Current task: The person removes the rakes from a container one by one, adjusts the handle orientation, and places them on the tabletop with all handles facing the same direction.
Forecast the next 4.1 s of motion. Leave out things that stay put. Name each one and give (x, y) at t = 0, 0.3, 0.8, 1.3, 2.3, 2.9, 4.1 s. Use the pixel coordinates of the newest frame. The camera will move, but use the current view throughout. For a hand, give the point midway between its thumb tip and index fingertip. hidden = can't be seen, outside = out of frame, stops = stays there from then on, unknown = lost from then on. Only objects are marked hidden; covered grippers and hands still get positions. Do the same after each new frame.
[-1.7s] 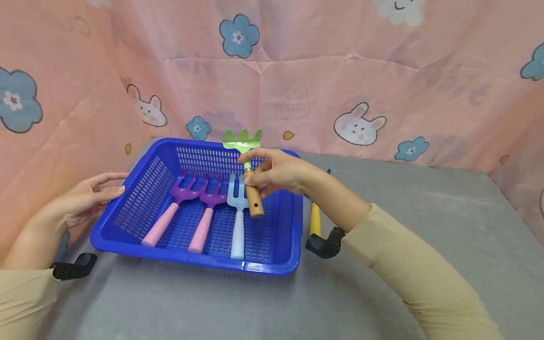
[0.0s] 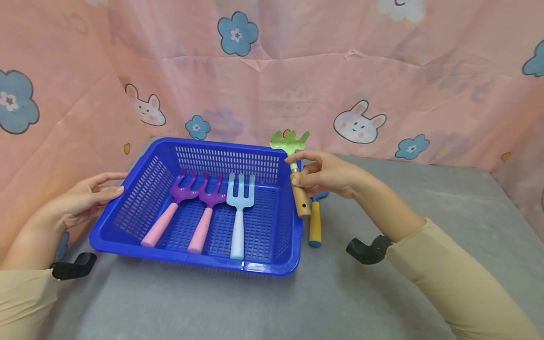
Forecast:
green rake with wooden handle: (294, 172) (299, 171) (319, 174) (329, 175) (344, 183) (350, 190) (349, 196)
right hand: (297, 172) (302, 171) (320, 173) (330, 175) (344, 183) (351, 189) (351, 195)

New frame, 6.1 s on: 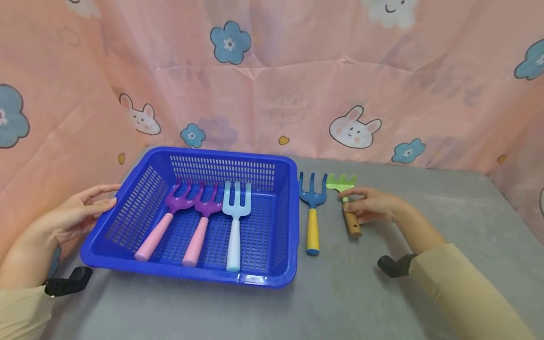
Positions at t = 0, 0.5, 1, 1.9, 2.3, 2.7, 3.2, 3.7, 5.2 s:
right hand: (348, 202) (347, 202) (347, 202) (348, 204) (349, 197) (343, 186) (343, 176) (335, 168) (287, 180)

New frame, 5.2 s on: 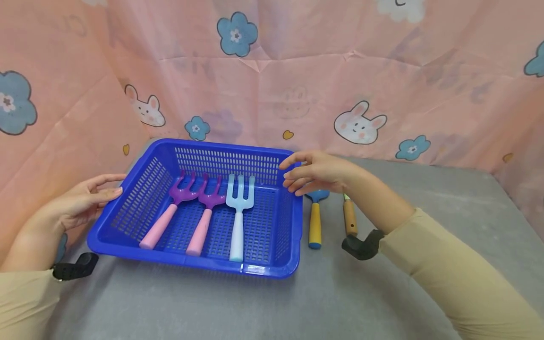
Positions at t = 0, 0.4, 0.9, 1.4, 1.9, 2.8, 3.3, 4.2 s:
right hand: (291, 174) (279, 178) (262, 188) (253, 200) (248, 213) (247, 224) (246, 225) (240, 215)

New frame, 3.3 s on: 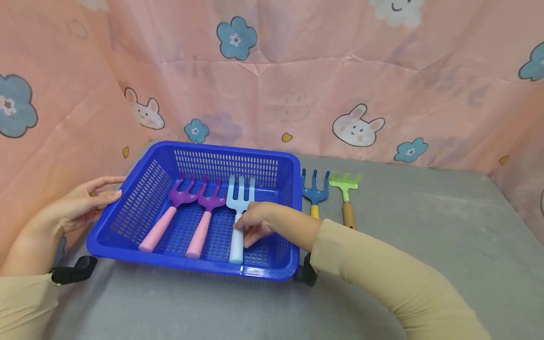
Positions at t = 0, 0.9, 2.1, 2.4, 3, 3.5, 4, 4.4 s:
light blue rake: (239, 216) (233, 209) (244, 194) (246, 193) (256, 188) (266, 186) (270, 184) (277, 182)
right hand: (246, 227) (240, 218) (251, 202) (254, 200) (263, 195) (273, 193) (278, 191) (284, 189)

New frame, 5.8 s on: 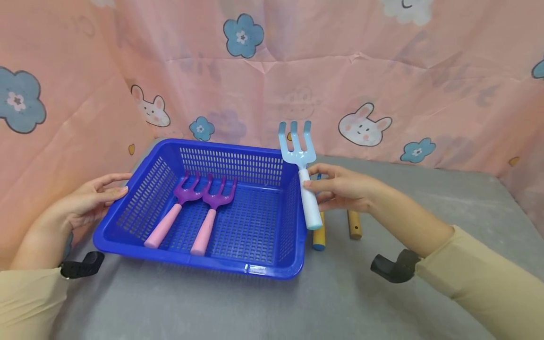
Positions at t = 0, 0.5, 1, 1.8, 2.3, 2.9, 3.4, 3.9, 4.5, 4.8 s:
light blue rake: (304, 175) (317, 174) (324, 173) (336, 170) (345, 171) (358, 167) (365, 168) (370, 168) (379, 169) (382, 170)
right hand: (310, 182) (321, 181) (329, 178) (341, 177) (350, 178) (362, 173) (370, 173) (376, 174) (385, 176) (388, 176)

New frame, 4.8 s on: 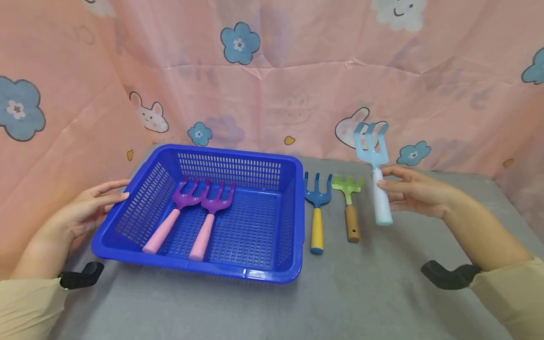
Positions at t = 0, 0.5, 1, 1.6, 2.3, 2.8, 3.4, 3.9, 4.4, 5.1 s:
light blue rake: (377, 173) (380, 179) (382, 192) (383, 197) (385, 204) (385, 209) (386, 213) (386, 216) stops
right hand: (384, 179) (386, 185) (388, 196) (389, 202) (391, 211) (390, 215) (390, 218) (389, 222) stops

